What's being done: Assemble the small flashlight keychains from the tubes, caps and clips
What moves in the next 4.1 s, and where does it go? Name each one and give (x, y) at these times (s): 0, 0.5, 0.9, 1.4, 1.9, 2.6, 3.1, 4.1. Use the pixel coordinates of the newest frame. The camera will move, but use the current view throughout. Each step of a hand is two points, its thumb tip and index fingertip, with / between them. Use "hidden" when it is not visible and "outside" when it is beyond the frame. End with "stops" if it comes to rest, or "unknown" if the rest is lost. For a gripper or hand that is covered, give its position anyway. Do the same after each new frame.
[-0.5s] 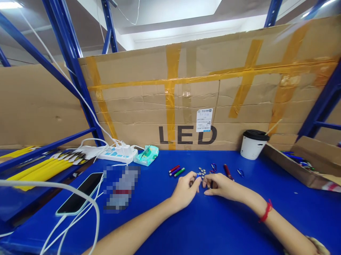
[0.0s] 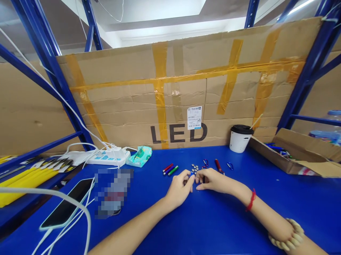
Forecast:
right hand: (196, 188)/(197, 184) (196, 188)/(198, 185) (195, 187)/(199, 185) (195, 188)/(197, 184) (196, 187)/(197, 184) (197, 169)/(191, 170) (194, 168)/(193, 167) (194, 167)/(192, 166)

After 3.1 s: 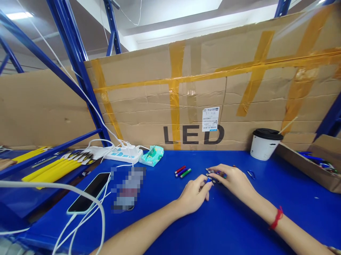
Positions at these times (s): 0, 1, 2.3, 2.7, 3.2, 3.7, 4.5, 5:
blue flashlight tube: (207, 181) (209, 184) (202, 177) (204, 176) (208, 183) (210, 190) (208, 183) (200, 175)
left hand: (211, 183)/(212, 187) (213, 185)/(214, 190) (206, 178)/(208, 181) (205, 178)/(210, 180) (210, 185)/(214, 184) (212, 192)/(214, 193) (210, 185)/(214, 186) (204, 176)/(207, 175)
right hand: (210, 172)/(208, 171) (210, 171)/(207, 170) (210, 171)/(207, 164) (210, 173)/(207, 166) (214, 183)/(214, 179) (215, 190)/(216, 190) (211, 185)/(215, 191) (216, 164)/(217, 173)

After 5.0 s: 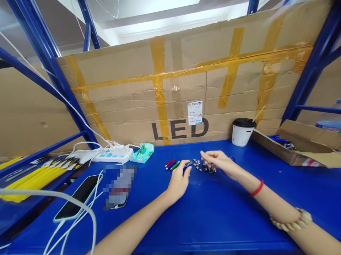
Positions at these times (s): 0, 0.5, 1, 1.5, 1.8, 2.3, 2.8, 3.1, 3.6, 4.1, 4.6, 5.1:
blue flashlight tube: (187, 166) (185, 167) (182, 167) (184, 170) (183, 170) (184, 173) (186, 174) (187, 175) (186, 174) (185, 174) (182, 169) (182, 169)
silver button battery: hidden hidden hidden (220, 190) (211, 182) (199, 171) (196, 165) (190, 172) (188, 174) hidden hidden hidden
left hand: (190, 166)/(193, 165) (190, 165)/(190, 168) (187, 164)/(187, 169) (190, 166)/(187, 172) (189, 167)/(186, 172) (193, 170)/(185, 177) (193, 172)/(187, 179) (194, 175)/(194, 182) (191, 175)/(189, 180) (191, 175)/(188, 179) (190, 166)/(186, 175) (188, 167)/(185, 173)
right hand: (199, 153)/(202, 162) (228, 153)/(227, 150) (227, 158)/(226, 157) (224, 182)/(220, 176) (225, 207)/(215, 198) (204, 172)/(198, 173) (196, 166)/(193, 156) (192, 174)/(186, 160) (191, 176)/(189, 175) (191, 176)/(189, 175) (201, 156)/(199, 156) (204, 168)/(201, 167)

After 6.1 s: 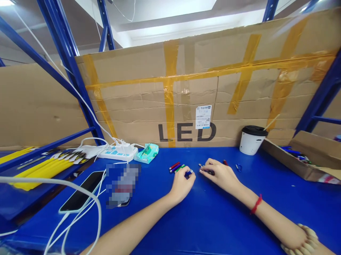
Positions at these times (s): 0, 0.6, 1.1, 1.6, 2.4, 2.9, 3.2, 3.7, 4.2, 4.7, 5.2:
left hand: (193, 173)/(191, 178) (195, 177)/(194, 180) (195, 174)/(194, 177) (195, 172)/(193, 174) (196, 174)/(192, 179) (198, 174)/(191, 182) (198, 174)/(191, 182) (199, 173)/(192, 182) (197, 167)/(193, 182) (190, 164)/(193, 180) (194, 166)/(197, 188)
right hand: (202, 170)/(200, 172) (197, 176)/(192, 175) (199, 170)/(197, 173) (230, 172)/(232, 172) (242, 166)/(242, 163) (239, 194)/(242, 188) (247, 203)/(243, 193) (202, 189)/(206, 187) (198, 187)/(199, 184) (198, 182)/(198, 183) (200, 175)/(200, 179)

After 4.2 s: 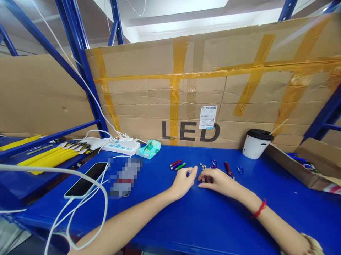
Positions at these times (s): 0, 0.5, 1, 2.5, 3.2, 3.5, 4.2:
blue flashlight tube: (189, 174) (188, 175) (189, 173) (194, 174) (196, 178) (199, 173) (200, 181)
small silver end cap: hidden hidden hidden (204, 170) (205, 174) (208, 172) (211, 180)
left hand: (198, 166)/(194, 180) (192, 162)/(194, 178) (196, 164)/(197, 186) (200, 171)/(194, 182) (208, 182)/(199, 185) (202, 174)/(204, 176) (204, 181)/(207, 185)
right hand: (198, 185)/(199, 182) (198, 180)/(198, 181) (201, 173)/(200, 177) (201, 168)/(201, 170) (204, 174)/(202, 175) (206, 173)/(206, 174) (208, 182)/(208, 184)

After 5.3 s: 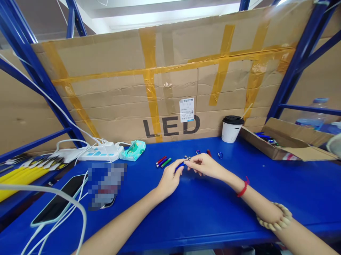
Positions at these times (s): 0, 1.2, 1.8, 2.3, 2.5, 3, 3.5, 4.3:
blue flashlight tube: (180, 166) (186, 175) (184, 172) (183, 170) (183, 170) (184, 174) (184, 172) (180, 166)
small silver end cap: (185, 163) (190, 173) (189, 170) (188, 167) (189, 167) (189, 173) (189, 170) (185, 164)
left hand: (183, 166)/(187, 160) (187, 177)/(187, 178) (186, 173)/(185, 175) (187, 170)/(186, 170) (187, 170)/(186, 170) (187, 175)/(185, 177) (187, 173)/(187, 172) (183, 166)/(186, 165)
right hand: (184, 164)/(189, 170) (189, 174)/(191, 172) (189, 170)/(191, 171) (189, 166)/(192, 166) (189, 166)/(192, 166) (189, 172)/(194, 180) (187, 169)/(195, 179) (188, 166)/(187, 164)

